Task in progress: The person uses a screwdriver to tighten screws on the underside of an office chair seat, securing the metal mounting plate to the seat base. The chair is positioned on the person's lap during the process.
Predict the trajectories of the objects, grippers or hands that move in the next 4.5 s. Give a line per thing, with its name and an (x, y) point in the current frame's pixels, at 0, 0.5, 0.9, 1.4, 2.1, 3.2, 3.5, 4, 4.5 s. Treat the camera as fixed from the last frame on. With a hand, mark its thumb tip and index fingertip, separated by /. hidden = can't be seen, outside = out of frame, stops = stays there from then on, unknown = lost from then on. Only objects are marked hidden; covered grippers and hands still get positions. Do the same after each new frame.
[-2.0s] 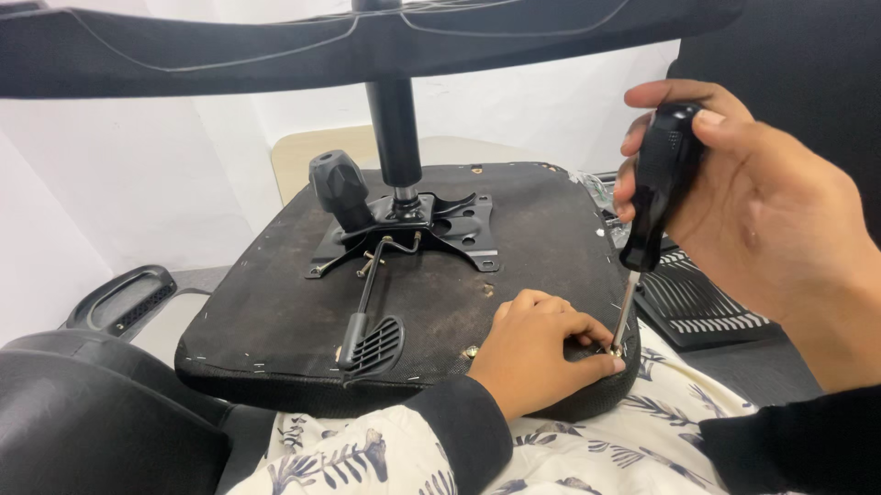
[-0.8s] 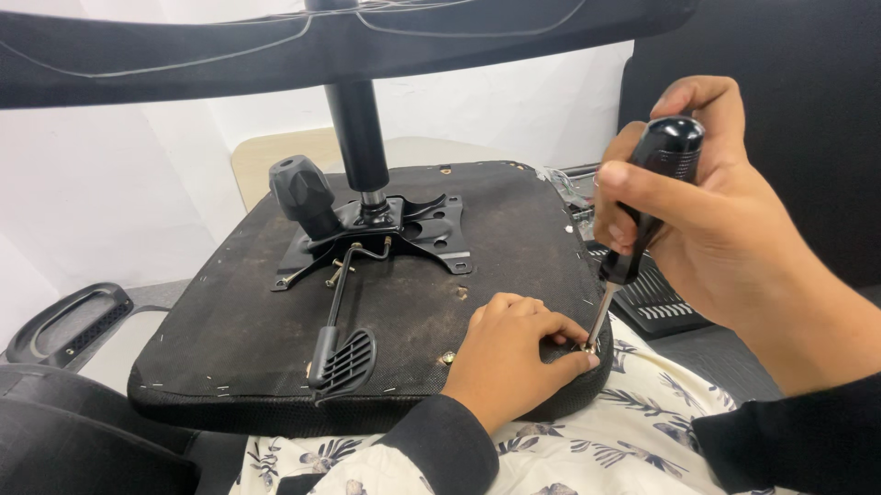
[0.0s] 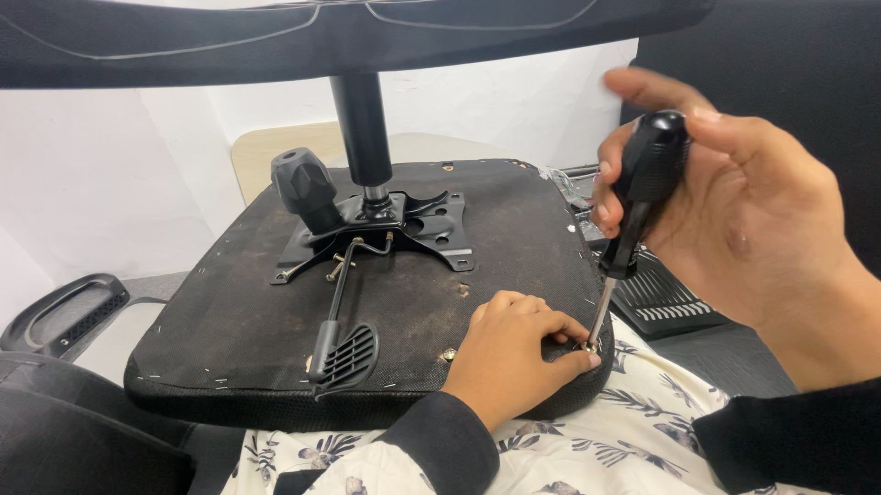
black-handled screwdriver: (630, 228) (644, 230) (620, 227) (625, 230) (606, 233) (629, 231) (621, 231) (605, 242) (626, 230)
right hand: (689, 125)/(621, 101) (626, 153)/(657, 138) (681, 137)/(600, 140) (674, 131)/(602, 106) (645, 141)/(595, 100) (597, 156)/(649, 110) (666, 128)/(576, 134) (582, 176)/(617, 135) (668, 117)/(635, 132)

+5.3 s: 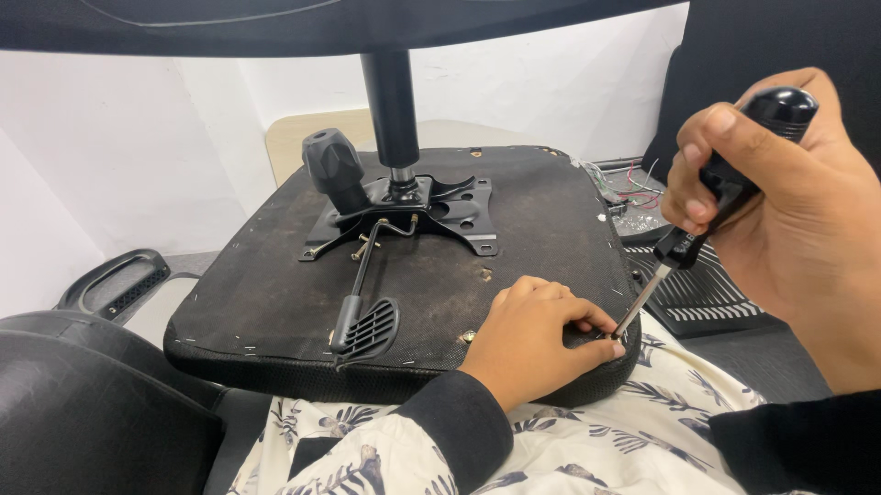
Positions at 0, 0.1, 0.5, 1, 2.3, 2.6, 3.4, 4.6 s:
black-handled screwdriver: (705, 214) (696, 216) (678, 222) (658, 214) (648, 223) (649, 219) (685, 222) (696, 225)
right hand: (720, 110)/(745, 117) (777, 92)/(726, 81) (688, 159)/(718, 110) (732, 114)/(674, 102) (658, 159)/(673, 121) (683, 128)/(636, 109) (677, 151)/(721, 120) (670, 147)/(722, 107)

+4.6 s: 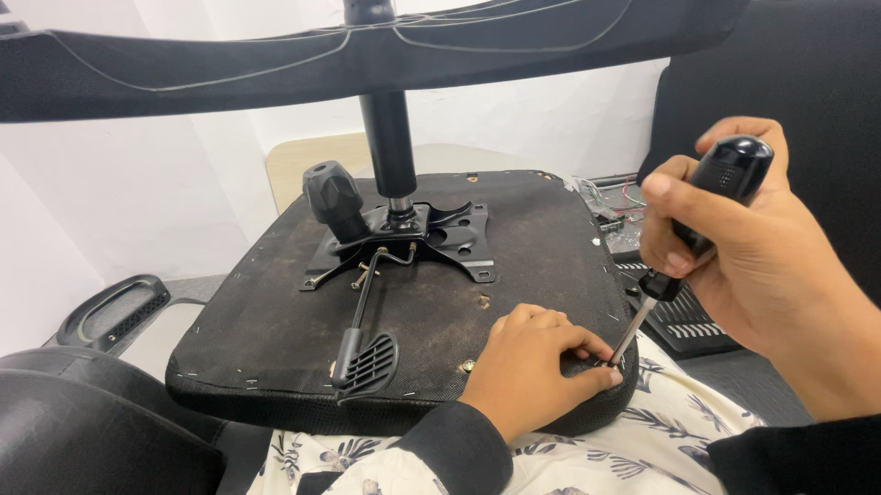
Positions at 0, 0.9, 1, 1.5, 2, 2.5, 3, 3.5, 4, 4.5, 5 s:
black-handled screwdriver: (683, 252) (659, 246) (646, 247) (640, 248) (643, 248) (639, 248) (683, 244) (623, 254) (657, 249) (666, 247) (672, 253)
right hand: (653, 178)/(701, 139) (726, 140)/(658, 125) (712, 148)/(639, 147) (723, 137)/(645, 124) (632, 166)/(684, 125) (671, 157)/(637, 146) (670, 149)/(692, 135) (645, 158)/(602, 157) (658, 153)/(651, 140) (656, 152)/(697, 125) (670, 152)/(712, 134)

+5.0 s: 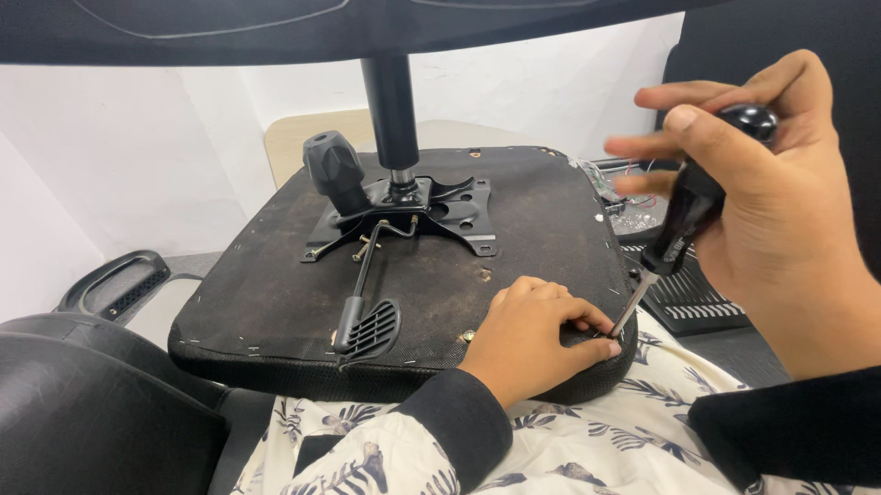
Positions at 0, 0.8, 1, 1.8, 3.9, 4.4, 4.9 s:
black-handled screwdriver: (684, 223) (671, 219) (665, 221) (672, 217) (705, 225) (676, 228) (672, 230)
right hand: (688, 116)/(732, 98) (675, 133)/(717, 93) (749, 107)/(675, 69) (759, 116)/(694, 111) (715, 123)/(769, 106) (701, 145)/(720, 119) (741, 149)/(684, 134)

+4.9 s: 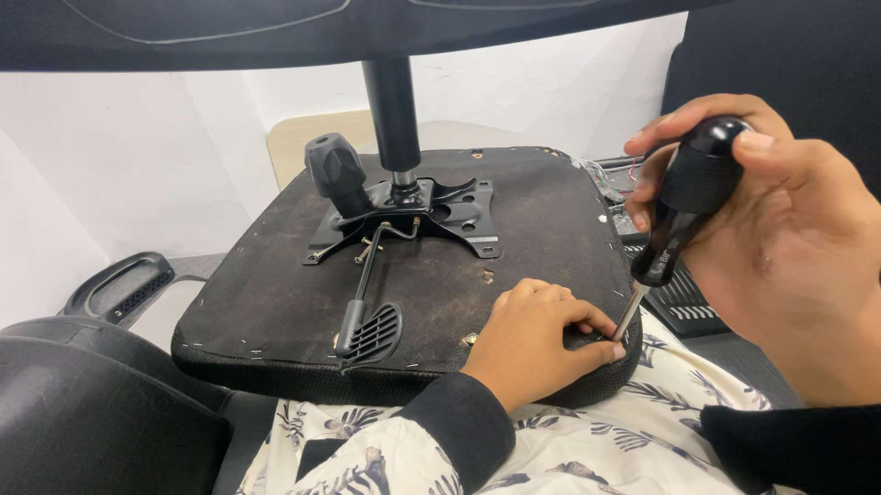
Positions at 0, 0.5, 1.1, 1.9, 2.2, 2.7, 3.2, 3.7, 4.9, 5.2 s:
black-handled screwdriver: (670, 231) (675, 224) (655, 229) (656, 228) (654, 231) (649, 232) (662, 228) (664, 214) (633, 237) (641, 233)
left hand: (618, 357)/(609, 340) (587, 323)/(607, 299) (602, 139)/(690, 204) (634, 129)/(697, 191) (661, 150)/(696, 229) (627, 147)/(679, 213) (669, 169)/(673, 234) (647, 153)/(676, 237) (620, 175)/(654, 235) (649, 183)/(648, 247)
right hand: (739, 149)/(682, 135) (701, 119)/(701, 105) (621, 158)/(670, 114) (627, 151)/(669, 130) (664, 170)/(663, 158) (651, 125)/(664, 139) (634, 144)/(670, 143) (676, 30)/(716, 136) (626, 81)/(656, 176) (633, 64)/(657, 168)

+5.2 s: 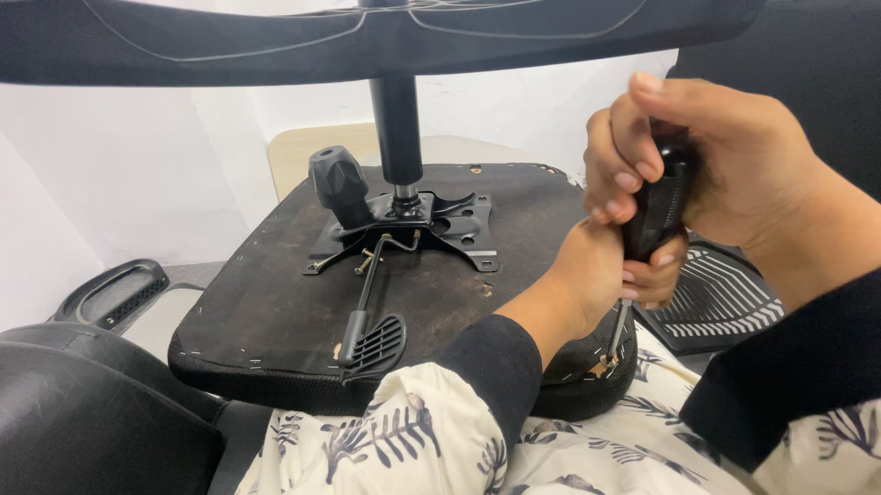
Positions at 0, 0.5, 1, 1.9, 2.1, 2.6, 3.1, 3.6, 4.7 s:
black-handled screwdriver: (646, 242) (664, 237) (664, 271) (686, 246) (670, 242) (648, 268) (640, 266) (678, 234) (649, 250)
left hand: (651, 193)/(651, 256) (646, 190)/(678, 257) (607, 260)/(635, 292) (653, 314)/(642, 278) (644, 312)/(638, 286) (639, 317)/(629, 294) (630, 322)/(622, 303) (640, 326)/(629, 297) (630, 327)/(641, 320)
right hand: (641, 82)/(663, 181) (658, 86)/(700, 188) (702, 131)/(779, 211) (756, 78)/(744, 169) (715, 95)/(699, 169) (650, 121)/(701, 207) (620, 129)/(655, 215) (722, 85)/(701, 139) (640, 109)/(720, 176)

